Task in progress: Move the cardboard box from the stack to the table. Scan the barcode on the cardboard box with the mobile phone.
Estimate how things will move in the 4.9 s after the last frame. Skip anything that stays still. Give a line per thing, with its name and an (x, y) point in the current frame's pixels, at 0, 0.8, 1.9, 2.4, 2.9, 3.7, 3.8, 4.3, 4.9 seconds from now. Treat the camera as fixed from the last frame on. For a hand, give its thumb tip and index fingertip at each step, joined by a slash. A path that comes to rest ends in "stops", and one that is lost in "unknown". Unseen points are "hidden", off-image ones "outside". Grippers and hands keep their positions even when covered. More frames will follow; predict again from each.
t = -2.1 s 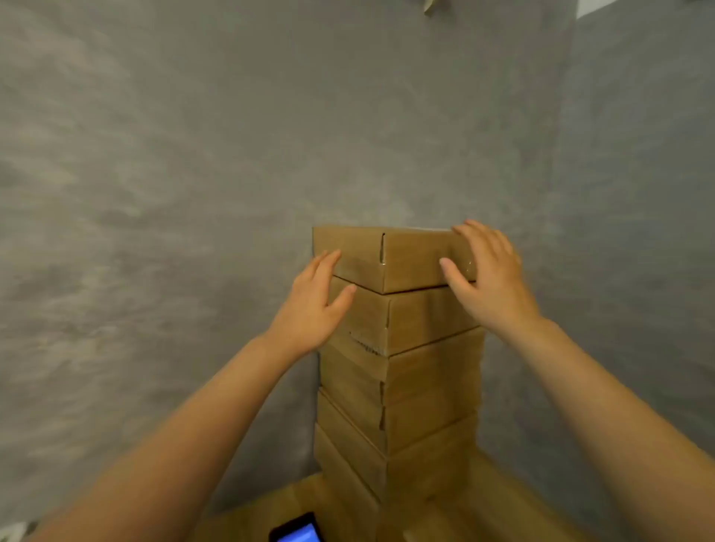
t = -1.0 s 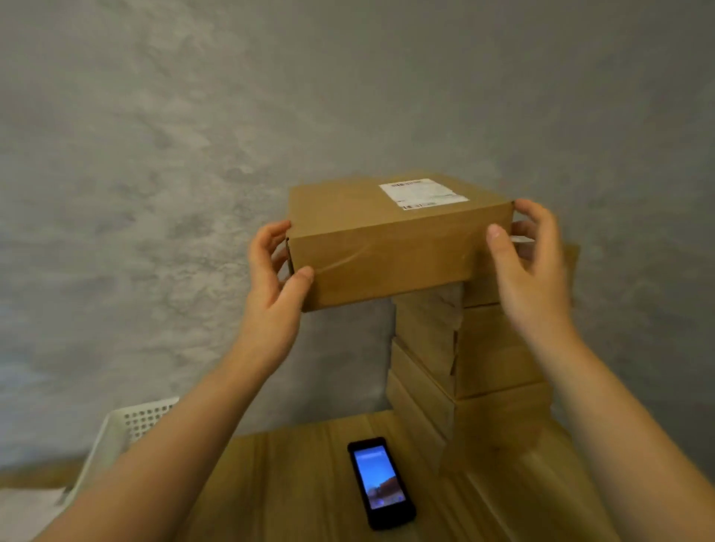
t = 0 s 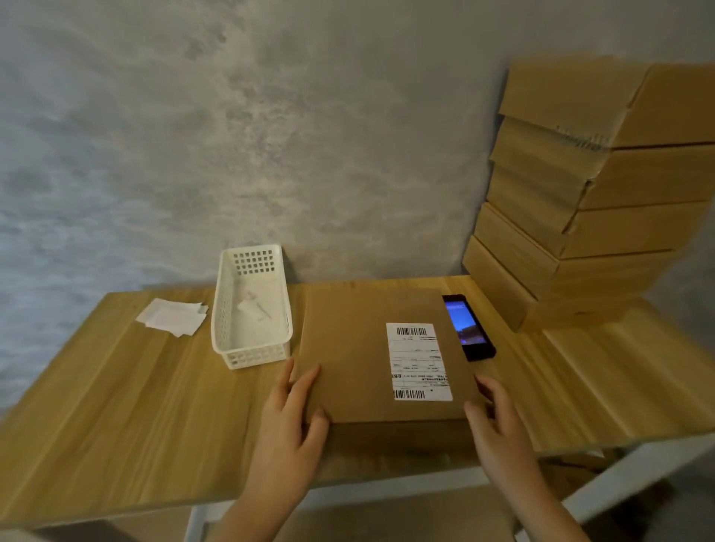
cardboard box with shipping label: (385, 363) (365, 344) stops
black mobile phone: (467, 326) (467, 326) (467, 326) (467, 326) (464, 324) (458, 292) (458, 297) (475, 331) (479, 336)
left hand: (325, 406)/(322, 362) (247, 351)/(256, 334) (181, 293)/(182, 279) (280, 289)/(287, 274) (322, 325)/(332, 301) (327, 323)/(322, 300) (331, 324)/(329, 301) (335, 330)/(332, 304) (334, 329)/(332, 307)
right hand: (464, 398)/(467, 370) (400, 338)/(404, 315) (249, 254)/(247, 250) (434, 280)/(437, 290) (446, 321)/(465, 320) (438, 311)/(456, 302) (434, 315)/(462, 306) (448, 344)/(481, 336) (450, 345)/(488, 342)

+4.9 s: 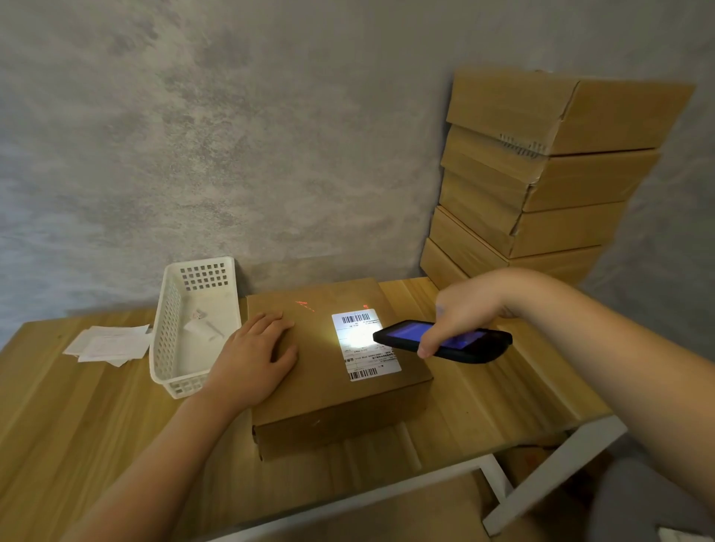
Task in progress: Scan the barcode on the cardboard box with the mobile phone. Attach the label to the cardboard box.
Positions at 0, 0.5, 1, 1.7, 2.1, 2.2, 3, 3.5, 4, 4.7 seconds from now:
black mobile phone: (442, 341) (464, 337) (469, 343) (456, 334) (450, 335) (450, 333) (460, 322) (420, 321) stops
left hand: (296, 344)/(292, 320) (297, 343)/(292, 317) (298, 344)/(291, 322) (306, 336)/(265, 303) (355, 380)/(330, 322) (355, 375)/(329, 319) (356, 370)/(324, 318) (319, 352)/(309, 318) (267, 339)/(264, 309) (76, 348)/(72, 339)
right hand: (415, 351)/(451, 345) (433, 348)/(471, 347) (439, 356)/(476, 354) (431, 352)/(458, 340) (420, 343)/(459, 341) (419, 340)/(458, 341) (429, 329)/(468, 324) (403, 326)/(425, 323) (397, 322)/(419, 317) (136, 309)/(136, 307)

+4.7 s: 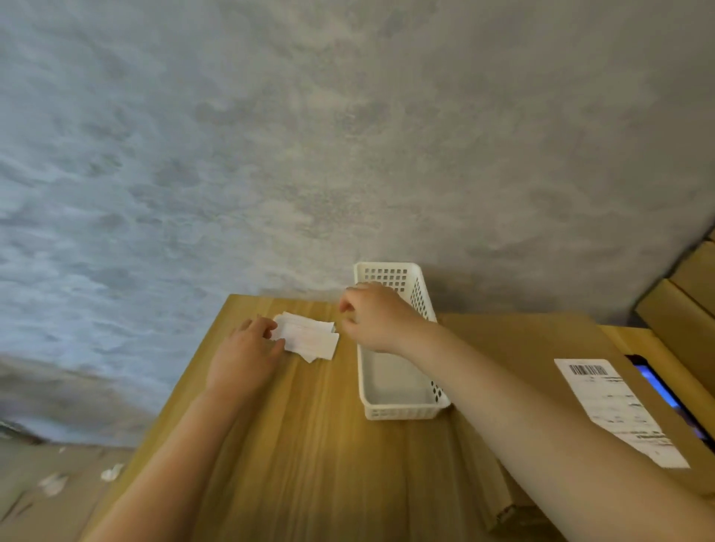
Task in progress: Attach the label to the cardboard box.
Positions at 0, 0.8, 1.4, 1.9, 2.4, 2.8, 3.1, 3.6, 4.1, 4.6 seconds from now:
white label with red print: (309, 339) (286, 326) (504, 375) (627, 451) (594, 429) (585, 431) (652, 469) (673, 478) (562, 435) (512, 362)
translucent label backing paper: hidden hidden hidden hidden hidden hidden hidden hidden (496, 423) (314, 359)
left hand: (280, 337)/(274, 325) (266, 335)/(261, 341) (419, 385)/(433, 381) (565, 455)/(584, 472) (530, 436)/(543, 460) (521, 440)/(533, 458) (585, 450)/(550, 392) (663, 500)/(659, 480) (476, 423)/(485, 430) (269, 362)/(281, 370)
right hand: (345, 316)/(341, 311) (317, 317)/(311, 319) (515, 370)/(503, 365) (648, 452)/(643, 431) (665, 475)/(659, 482) (655, 477)/(651, 488) (660, 475)/(667, 491) (672, 505)/(662, 512) (600, 451)/(600, 465) (521, 361)/(521, 379)

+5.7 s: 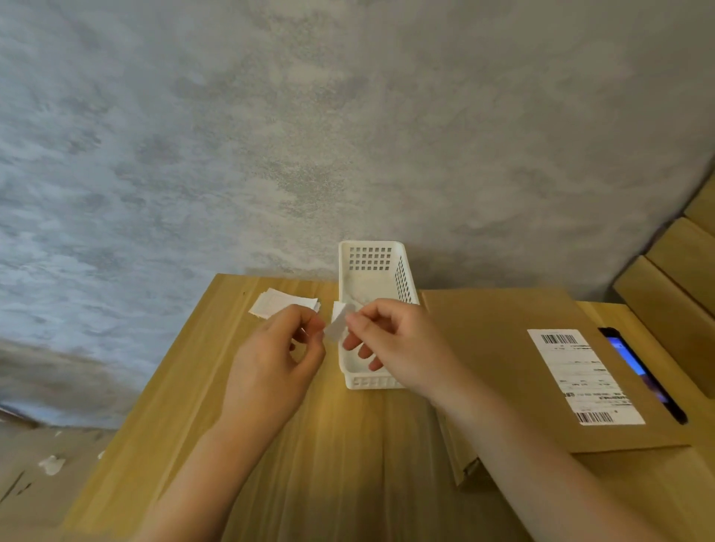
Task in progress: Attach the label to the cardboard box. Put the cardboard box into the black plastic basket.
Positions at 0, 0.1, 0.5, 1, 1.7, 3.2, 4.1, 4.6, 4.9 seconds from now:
cardboard box with shipping label: (536, 374) (536, 374) (536, 374) (536, 374) (536, 374) (566, 359) outside outside outside
white label with red print: (341, 321) (360, 315) (436, 323) (518, 374) (517, 396) (538, 400) outside outside outside
left hand: (321, 337)/(322, 333) (348, 342)/(348, 339) (462, 359)/(465, 356) (469, 356)/(464, 341) (486, 385)/(482, 371) (508, 439)/(471, 379) outside outside outside
right hand: (346, 314)/(347, 330) (361, 311)/(361, 326) (462, 324)/(457, 337) (556, 361)/(554, 377) (541, 381)/(558, 381) (690, 392)/(698, 369) outside outside outside

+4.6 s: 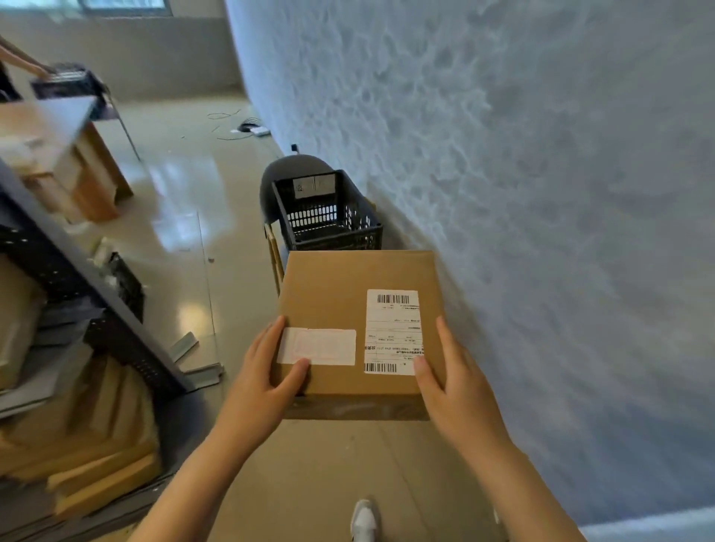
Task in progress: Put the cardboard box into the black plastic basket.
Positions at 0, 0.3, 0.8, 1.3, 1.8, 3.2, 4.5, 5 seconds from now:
cardboard box with shipping label: (360, 330) (342, 245) (326, 186) (323, 170) (320, 170) (312, 194) stops
white label with red print: (317, 346) (314, 241) (305, 172) (308, 165) (312, 168) hidden hidden (307, 169)
left hand: (309, 359)/(279, 313) (304, 266)/(284, 239) (301, 198)/(288, 183) (303, 180)/(283, 167) (300, 171)/(292, 187) (294, 185)/(289, 209) (315, 192)/(312, 181) (364, 195)/(375, 183)
right hand: (419, 356)/(443, 311) (386, 260)/(401, 234) (355, 195)/(367, 181) (346, 176)/(356, 159) (343, 159)/(347, 172) (334, 189)/(338, 195) (347, 184)/(347, 174) (389, 205)/(408, 196)

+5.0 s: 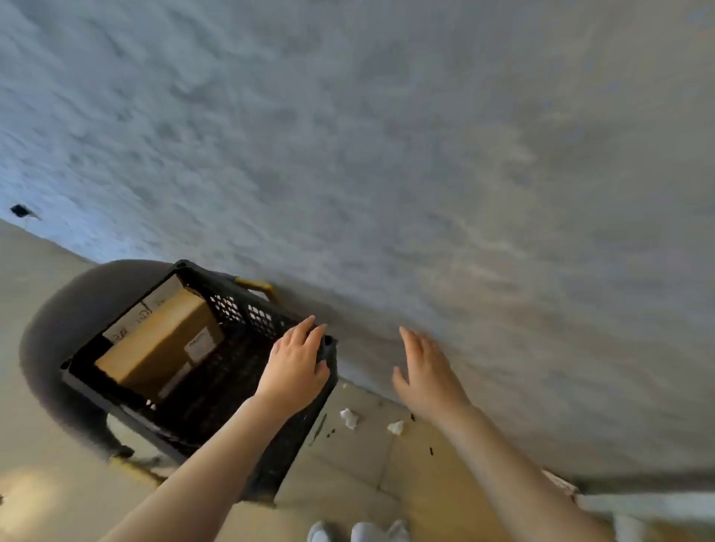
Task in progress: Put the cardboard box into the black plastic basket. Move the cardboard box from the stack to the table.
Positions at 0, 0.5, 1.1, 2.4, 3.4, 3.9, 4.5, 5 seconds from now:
left hand: (326, 356)/(323, 318) outside unknown
right hand: (394, 361)/(404, 322) outside unknown

